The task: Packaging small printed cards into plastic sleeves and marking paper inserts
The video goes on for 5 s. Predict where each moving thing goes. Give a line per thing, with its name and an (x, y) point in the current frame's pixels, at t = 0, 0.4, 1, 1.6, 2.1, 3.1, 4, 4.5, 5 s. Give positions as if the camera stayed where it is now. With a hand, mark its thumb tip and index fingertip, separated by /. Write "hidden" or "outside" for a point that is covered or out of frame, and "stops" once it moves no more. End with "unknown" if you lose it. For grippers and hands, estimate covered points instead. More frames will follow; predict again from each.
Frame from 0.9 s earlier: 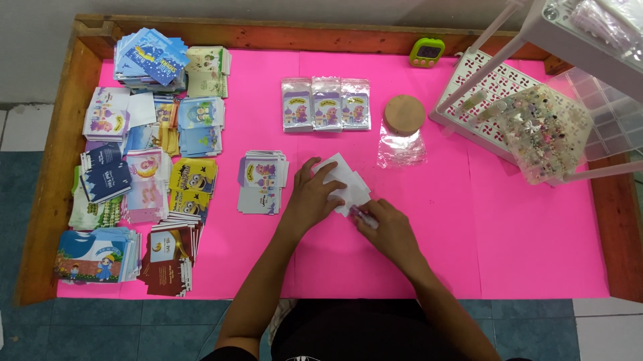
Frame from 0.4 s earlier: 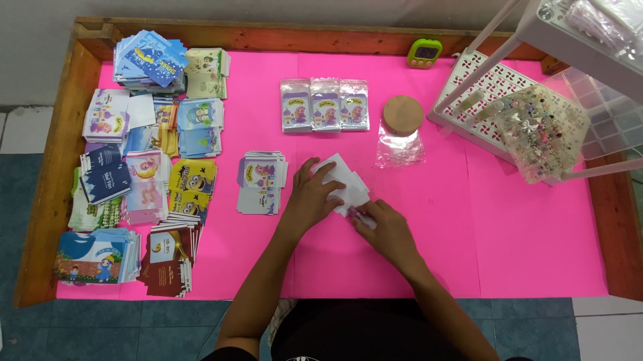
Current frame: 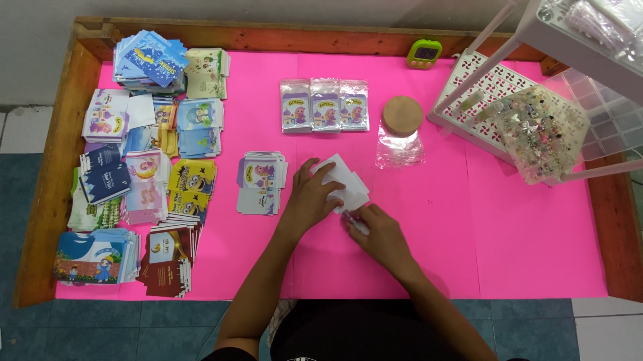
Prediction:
small purple glue tape roller: (356, 223) (370, 193) (365, 184) (368, 186) (368, 214) (366, 212) (450, 145) (441, 145) (439, 145)
left hand: (340, 203)/(341, 189) (341, 202)/(341, 188) (341, 202)/(342, 188) (340, 202)/(341, 189) (340, 202)/(343, 188) (337, 201)/(346, 188) (342, 200)/(350, 180) (359, 224)/(352, 175) (350, 220)/(353, 193)
right hand: (349, 225)/(353, 217) (361, 197)/(369, 189) (356, 187)/(364, 179) (359, 190)/(368, 182) (358, 217)/(367, 209) (359, 216)/(366, 207) (437, 146)/(449, 137) (421, 152)/(463, 137) (356, 229)/(353, 203)

